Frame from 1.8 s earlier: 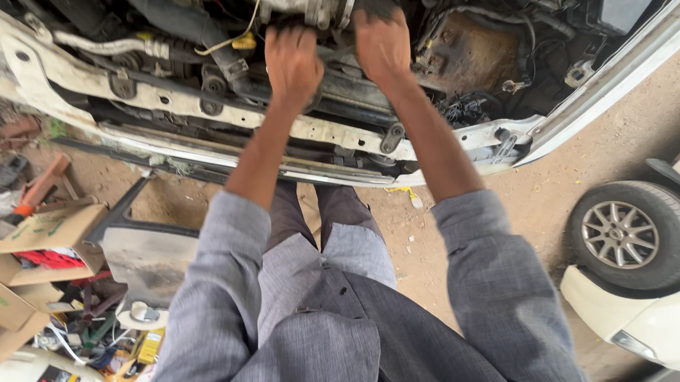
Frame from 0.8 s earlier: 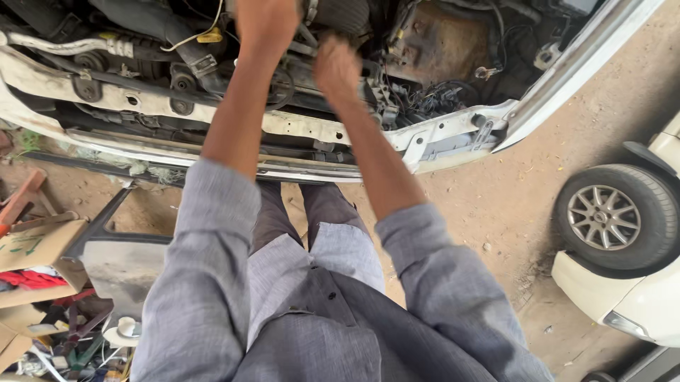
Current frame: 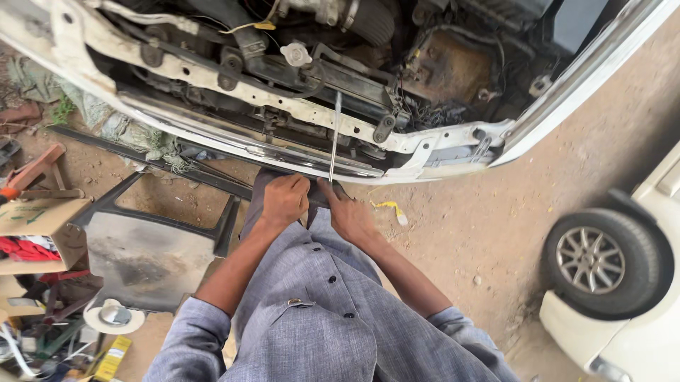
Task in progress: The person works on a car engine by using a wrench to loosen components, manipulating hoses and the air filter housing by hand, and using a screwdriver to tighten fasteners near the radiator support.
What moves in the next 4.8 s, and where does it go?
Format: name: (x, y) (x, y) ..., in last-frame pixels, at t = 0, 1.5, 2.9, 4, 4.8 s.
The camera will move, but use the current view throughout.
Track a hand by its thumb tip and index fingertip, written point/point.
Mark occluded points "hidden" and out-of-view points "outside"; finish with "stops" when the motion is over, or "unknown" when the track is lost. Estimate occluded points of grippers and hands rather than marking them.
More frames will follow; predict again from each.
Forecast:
T-handle socket wrench: (334, 154) (234, 182) (101, 138) (92, 190) (131, 165)
left hand: (305, 188)/(304, 190) (108, 208)/(113, 204) (97, 241)/(106, 239) (7, 183)/(14, 180) outside
right hand: (338, 207)/(326, 179) (231, 218)/(244, 219) (122, 181)/(144, 176) (86, 227)/(101, 222) (127, 205)/(141, 202)

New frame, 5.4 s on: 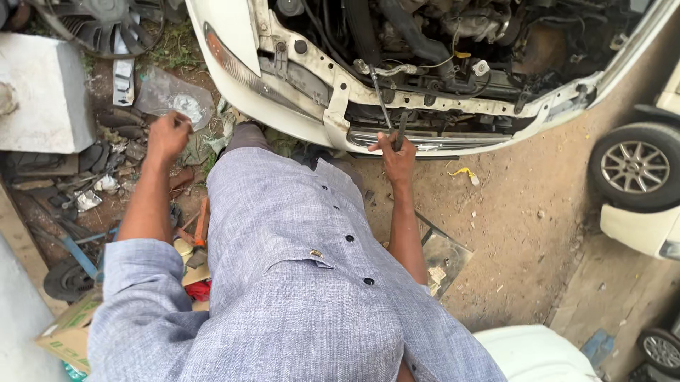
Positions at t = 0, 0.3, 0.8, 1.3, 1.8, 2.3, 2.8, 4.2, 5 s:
T-handle socket wrench: (386, 111) (380, 113) (400, 83) (411, 47) (411, 46) (407, 50) (409, 50) (376, 97) (304, 78)
left hand: (186, 122)/(185, 121) (177, 118)/(177, 119) (210, 155)/(208, 157) (230, 159)/(228, 159) (234, 156)/(232, 154) (241, 174)/(238, 173) (246, 154)/(244, 153) (228, 178)/(226, 177) outside
right hand: (380, 134)/(383, 149) (376, 127)/(381, 145) (406, 75)/(399, 88) (424, 26)/(432, 19) (432, 21)/(419, 25) (411, 36)/(405, 40) (412, 41)/(408, 33) (370, 103)/(364, 104) (294, 93)/(296, 102)

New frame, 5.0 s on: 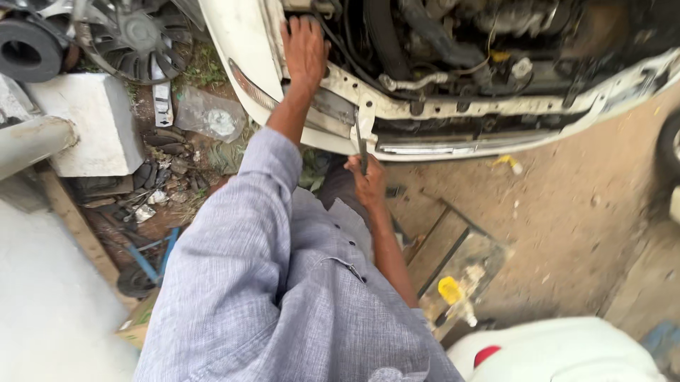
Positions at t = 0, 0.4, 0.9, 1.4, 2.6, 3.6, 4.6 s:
T-handle socket wrench: (359, 140) (357, 132) (360, 126) (360, 124) (362, 126) (330, 125) (328, 119)
round black reservoir cap: hidden hidden hidden (291, 1) (321, 18) (311, 29) (311, 29)
left hand: (328, 43)/(314, 25) (319, 26)/(314, 5) (328, 22)/(319, 22) (293, 11)/outside (309, 37)/(310, 30) (225, 147)/(226, 142) (217, 155)/(219, 149)
right hand: (351, 159)/(352, 162) (345, 149)/(346, 155) (346, 142)/(346, 148) (346, 140)/(346, 150) (349, 141)/(346, 150) (350, 127)/(344, 139) (341, 114)/(336, 128)

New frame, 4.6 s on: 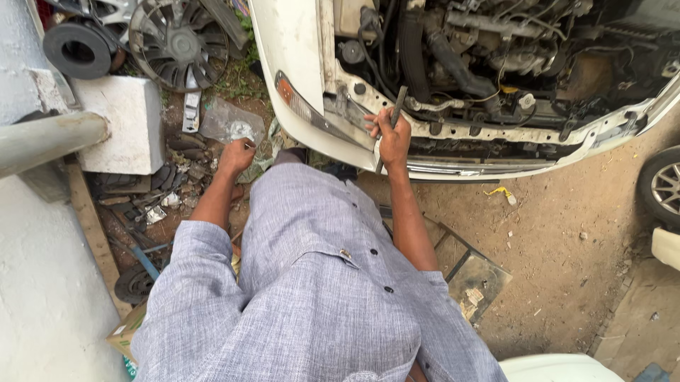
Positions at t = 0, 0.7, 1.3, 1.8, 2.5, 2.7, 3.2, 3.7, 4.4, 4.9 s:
T-handle socket wrench: (372, 114) (368, 111) (384, 90) (400, 67) (370, 98) (341, 96) (334, 33) outside outside outside
left hand: (252, 150)/(253, 146) (257, 152)/(258, 147) (272, 153)/(270, 148) (259, 165)/(249, 163) (203, 38)/(205, 31) (238, 24)/outside outside outside outside outside
right hand: (385, 108)/(377, 122) (367, 107)/(361, 117) (383, 79)/(377, 88) (399, 56)/(396, 68) (361, 90)/(361, 100) (334, 95)/(336, 103) (349, 40)/(348, 53) outside outside outside

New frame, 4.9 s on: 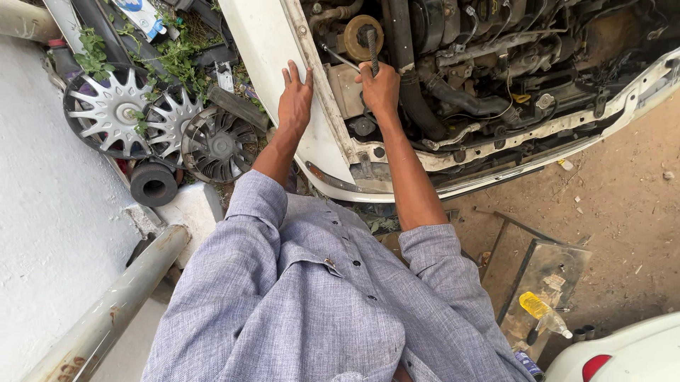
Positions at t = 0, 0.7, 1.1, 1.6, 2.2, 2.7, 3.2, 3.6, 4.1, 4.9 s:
T-handle socket wrench: (353, 65) (350, 49) (342, 46) (347, 61) (352, 79) (341, 65) (350, 65) (347, 57) (343, 67) (353, 67)
left hand: (292, 98)/(308, 66) (292, 97)/(310, 66) (346, 62)/(346, 43) (347, 69)/(346, 61) (350, 75)/(350, 71) (336, 65)/(340, 54) (349, 80)/(351, 74) (346, 65)/(342, 58) (351, 87)/(354, 80) (346, 81)/(347, 75)
right hand: (363, 65)/(360, 66) (357, 40)/(354, 44) (336, 51)/(345, 45) (334, 80)/(327, 69) (372, 44)/(372, 35) (337, 109)/(339, 102) (359, 42)/(364, 33) (336, 102)/(337, 95) (350, 53)/(350, 39) (368, 39)/(368, 31)

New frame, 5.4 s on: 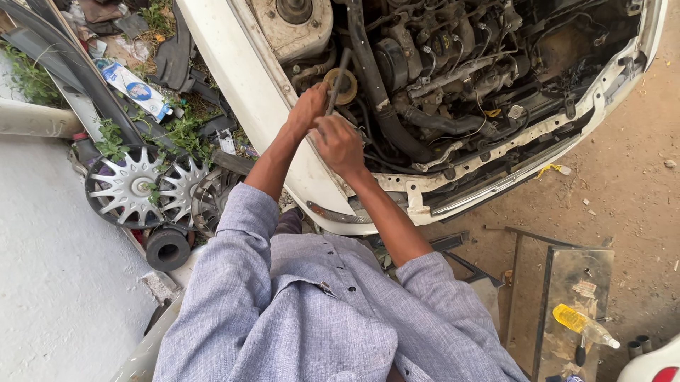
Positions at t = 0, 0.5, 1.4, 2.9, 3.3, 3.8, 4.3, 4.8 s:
T-handle socket wrench: (335, 90) (328, 97) (319, 102) (332, 100) (330, 100) (311, 112) (332, 99) (340, 109)
left hand: (329, 98)/(327, 91) (336, 114)/(339, 106) (333, 113)/(335, 107) (332, 113)/(337, 103) (325, 106)/(327, 99) (326, 112)/(326, 105) stops
right hand: (313, 130)/(318, 121) (325, 84)/(328, 78) (311, 97)/(309, 92) (334, 75)/(335, 71) (338, 143)/(337, 140) (300, 119)/(301, 112) (323, 86)/(337, 77) (352, 110)/(364, 98)

